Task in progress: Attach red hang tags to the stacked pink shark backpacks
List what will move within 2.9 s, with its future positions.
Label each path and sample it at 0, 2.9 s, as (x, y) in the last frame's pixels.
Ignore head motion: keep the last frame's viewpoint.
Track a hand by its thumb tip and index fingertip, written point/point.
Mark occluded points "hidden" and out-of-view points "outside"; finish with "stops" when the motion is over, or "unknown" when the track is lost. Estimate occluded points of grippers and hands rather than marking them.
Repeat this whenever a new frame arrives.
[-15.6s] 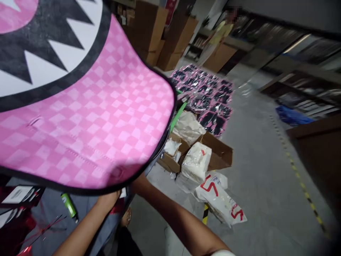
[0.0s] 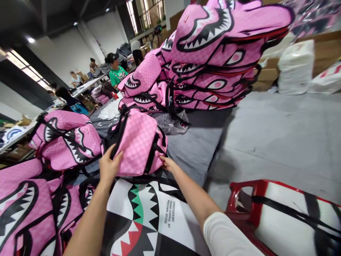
left hand: (122, 151)/(115, 144) outside
right hand: (159, 156)/(161, 157) outside

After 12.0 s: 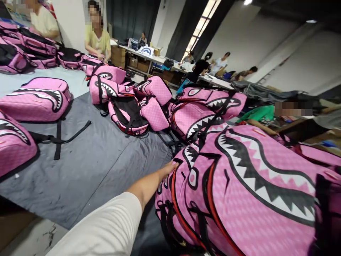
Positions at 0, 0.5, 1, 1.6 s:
pink shark backpack: (109, 88) (109, 88) (109, 88) (108, 98)

